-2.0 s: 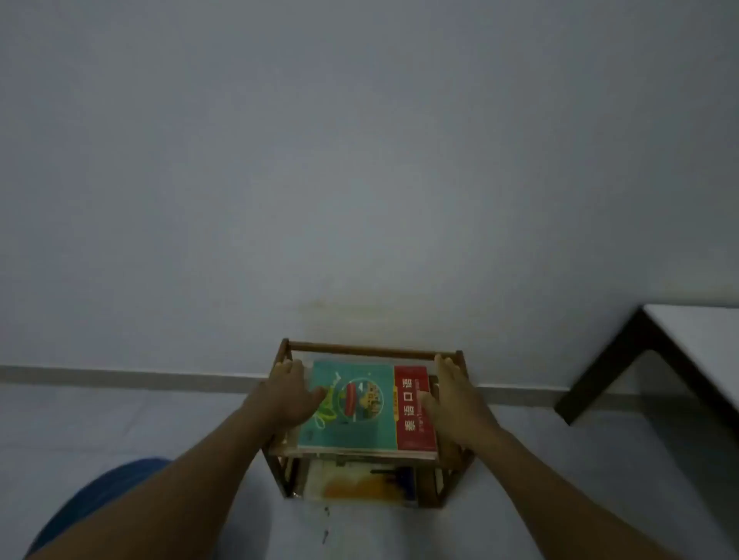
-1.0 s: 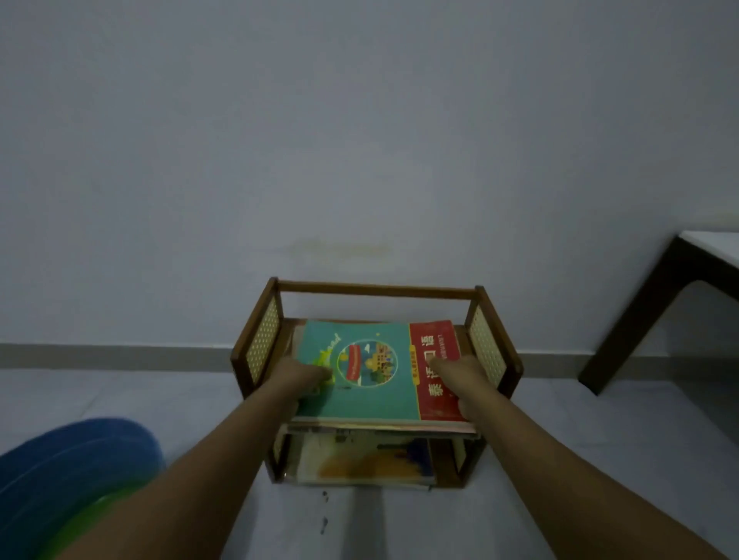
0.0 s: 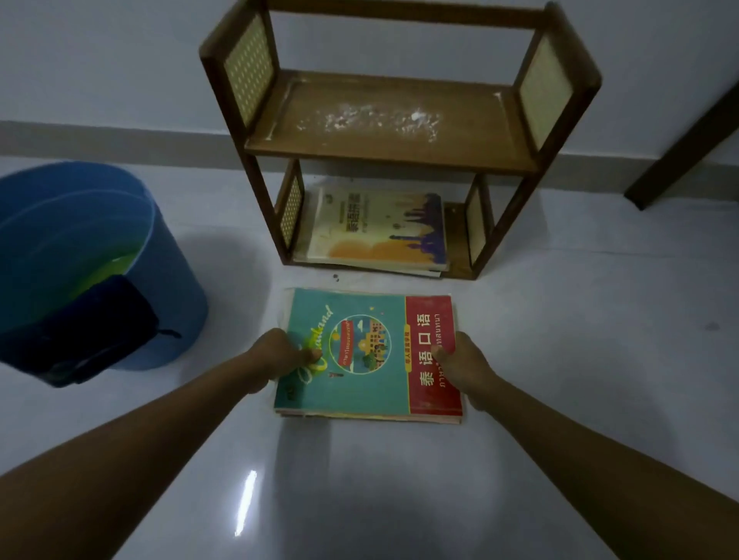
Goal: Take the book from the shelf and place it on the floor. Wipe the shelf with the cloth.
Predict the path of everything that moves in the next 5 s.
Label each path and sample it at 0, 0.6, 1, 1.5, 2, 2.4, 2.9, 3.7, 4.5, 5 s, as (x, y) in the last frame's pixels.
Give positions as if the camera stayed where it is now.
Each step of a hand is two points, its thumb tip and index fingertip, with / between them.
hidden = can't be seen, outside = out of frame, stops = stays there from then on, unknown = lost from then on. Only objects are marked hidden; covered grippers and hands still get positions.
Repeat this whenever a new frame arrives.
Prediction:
teal and red book stack: (369, 356) (368, 335) (368, 335) (368, 335) (368, 335) (368, 335) hidden hidden hidden hidden
yellow book in plastic cover: (375, 229) (375, 229) (378, 227) (371, 256) (311, 144) stops
dark blue cloth: (83, 333) (83, 333) (83, 333) (83, 333) (83, 333) (148, 329) (228, 161) (299, 117) (415, 129) (295, 88)
left hand: (324, 351)/(306, 354) (327, 253)/(316, 253) (313, 206)/(276, 204) (328, 280)/(315, 311) (310, 289)/(279, 279) (127, 331)/(115, 325) (205, 108)/(198, 78) (250, 49)/outside (259, 53)/outside (250, 49)/outside
right hand: (429, 344)/(434, 342) (435, 244)/(435, 241) (421, 232)/(422, 241) (436, 286)/(442, 298) (381, 293)/(406, 248) (156, 256)/(163, 193) (202, 135)/(200, 110) (284, 118)/(292, 78) (410, 136)/(413, 101) (299, 92)/(296, 60)

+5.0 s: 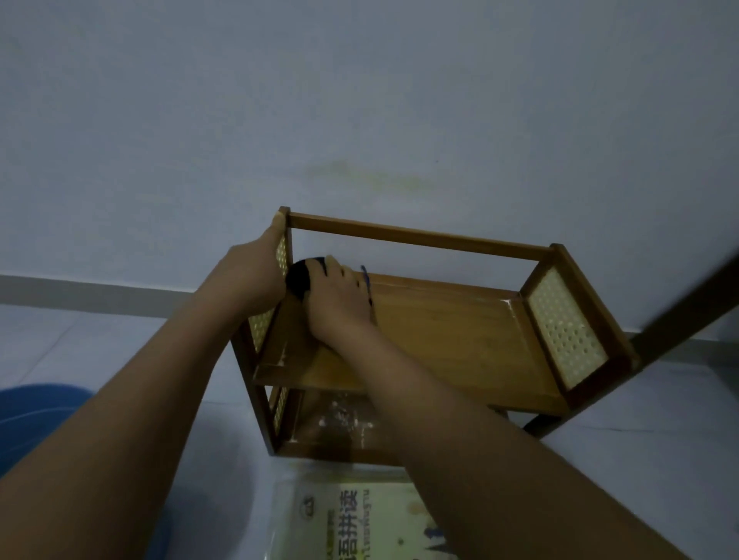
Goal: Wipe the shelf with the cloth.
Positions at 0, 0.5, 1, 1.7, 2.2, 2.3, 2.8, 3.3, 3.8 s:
dark blue cloth: (305, 277) (457, 285) (299, 334) (337, 287) (309, 351) (354, 342) (350, 237) (460, 252) (395, 393)
left hand: (270, 271)/(281, 199) (268, 275)/(279, 201) (264, 268)/(278, 201) (274, 274)/(287, 204) (269, 281)/(279, 209) (270, 276)/(280, 203) (271, 276)/(278, 202) (302, 258)/(254, 208) (278, 401)/(276, 383)
right hand: (314, 295)/(312, 260) (447, 303)/(465, 271) (320, 370)/(305, 321) (352, 310)/(350, 267) (325, 383)/(306, 325) (381, 365)/(361, 314) (357, 268)/(334, 214) (482, 298)/(481, 227) (424, 487)/(394, 412)

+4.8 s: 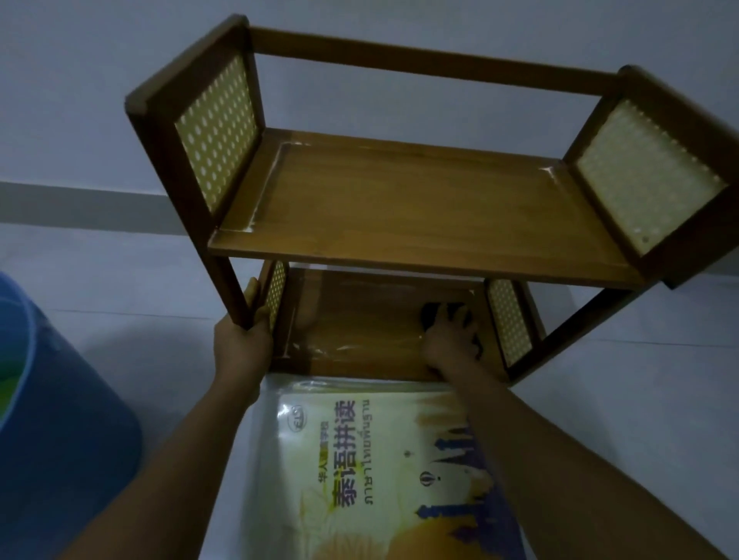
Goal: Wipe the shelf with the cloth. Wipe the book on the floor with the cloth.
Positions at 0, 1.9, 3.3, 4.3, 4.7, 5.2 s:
dark blue cloth: (448, 322) (418, 342) (282, 352) (492, 393) (381, 512) (330, 490)
left hand: (262, 308)/(253, 285) (257, 318)/(247, 287) (254, 319)/(247, 283) (301, 444)/(270, 383) outside/(277, 462) outside/(271, 441)
right hand: (442, 341)/(447, 303) (415, 358)/(423, 327) (304, 366)/(287, 331) (523, 420)/(497, 363) (420, 519)/(375, 460) (349, 509)/(316, 461)

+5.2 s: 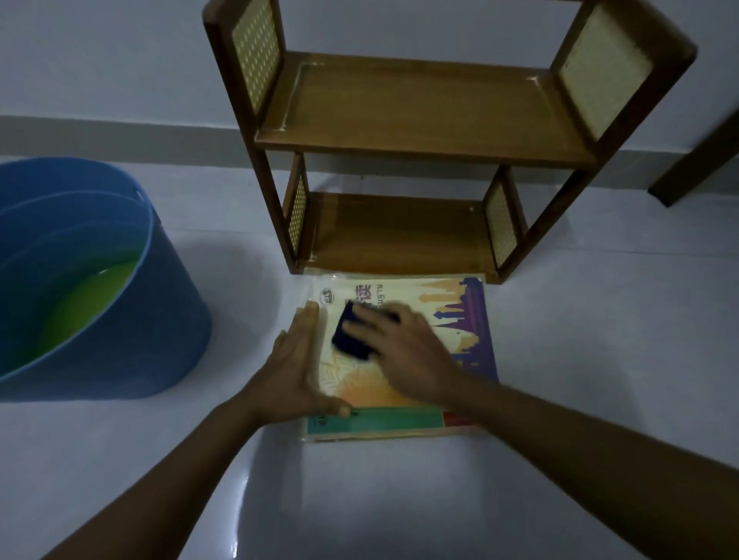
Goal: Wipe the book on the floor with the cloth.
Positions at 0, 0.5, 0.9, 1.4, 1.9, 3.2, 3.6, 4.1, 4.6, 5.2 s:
yellow book in plastic cover: (398, 343) (398, 343) (398, 343) (398, 343) (398, 343) (435, 348) (427, 317) (402, 366) stops
dark blue cloth: (358, 330) (362, 290) (405, 322) (447, 341) (394, 288) (539, 357) (570, 373) (570, 373) (420, 358) (356, 320)
left hand: (354, 406)/(314, 300) (350, 411)/(304, 302) (350, 407)/(315, 312) (351, 412)/(313, 315) (351, 414)/(312, 312) (366, 389)/(402, 334) (370, 323)/(371, 322) (355, 346)/(323, 307) (343, 340)/(330, 296) (319, 326)/(328, 294)
right hand: (372, 353)/(347, 316) (374, 304)/(349, 269) (417, 347)/(391, 310) (449, 367)/(425, 331) (401, 312)/(378, 272) (513, 376)/(520, 332) (482, 323)/(478, 303) (507, 338)/(516, 309) (426, 399)/(403, 358) (377, 344)/(344, 310)

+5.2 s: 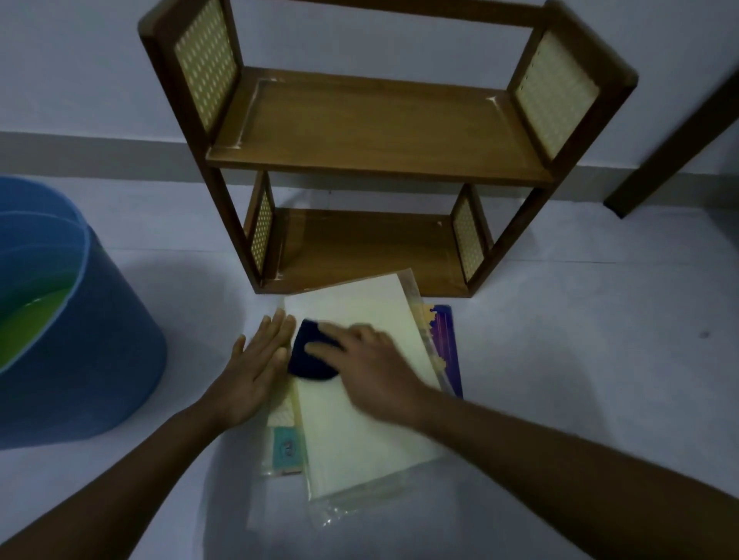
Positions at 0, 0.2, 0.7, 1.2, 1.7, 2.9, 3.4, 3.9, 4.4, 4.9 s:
yellow book in plastic cover: (369, 387) (369, 387) (369, 387) (385, 376) (386, 291) (586, 396) (584, 389) stops
dark blue cloth: (315, 350) (375, 311) (472, 342) (492, 392) (492, 392) (492, 392) (495, 368) (324, 401) (348, 322) (465, 338)
left hand: (281, 353)/(292, 317) (280, 366)/(290, 329) (296, 456)/(308, 370) (352, 424)/(376, 393) (291, 298)/(322, 281) (533, 360)/(510, 333) (355, 410)/(325, 317) (325, 433)/(298, 327) (318, 429)/(284, 324) (338, 433)/(330, 340)
right hand: (344, 369)/(309, 335) (397, 340)/(376, 301) (481, 368)/(477, 332) (477, 383)/(472, 340) (447, 316)/(447, 279) (619, 359)/(619, 346) (488, 385)/(475, 358) (346, 425)/(306, 402) (372, 338)/(342, 305) (470, 363)/(462, 329)

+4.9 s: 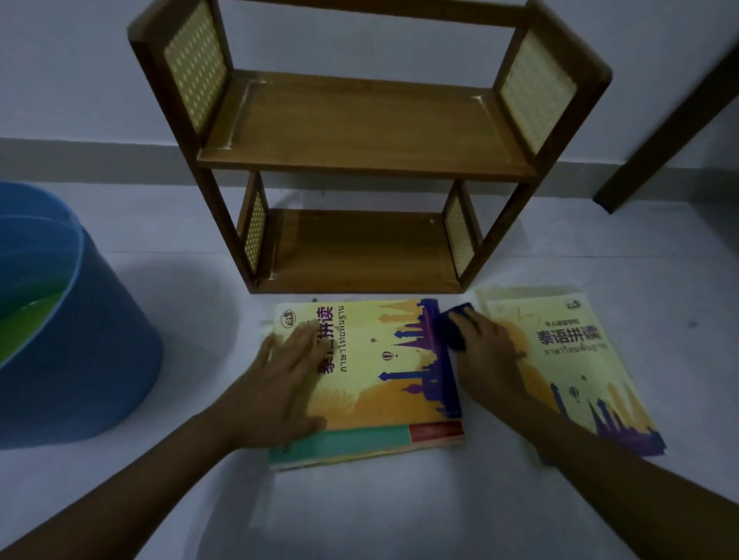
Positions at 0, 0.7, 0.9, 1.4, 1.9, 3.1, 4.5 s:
yellow and purple book: (367, 364) (391, 333) (412, 294) (367, 386) stops
dark blue cloth: (457, 327) (483, 378) (494, 374) (494, 374) (424, 349) (358, 354) (391, 415)
left hand: (335, 421)/(326, 331) (370, 383)/(388, 337) (376, 295)/(382, 277) (302, 375)/(291, 397) (313, 372)/(293, 322) (307, 367)/(291, 321) (321, 398)/(278, 314)
right hand: (463, 352)/(456, 320) (475, 374)/(460, 341) (449, 347)/(436, 317) (415, 325)/(415, 302) (439, 370)/(427, 328) (389, 369)/(362, 342) (398, 445)/(365, 416)

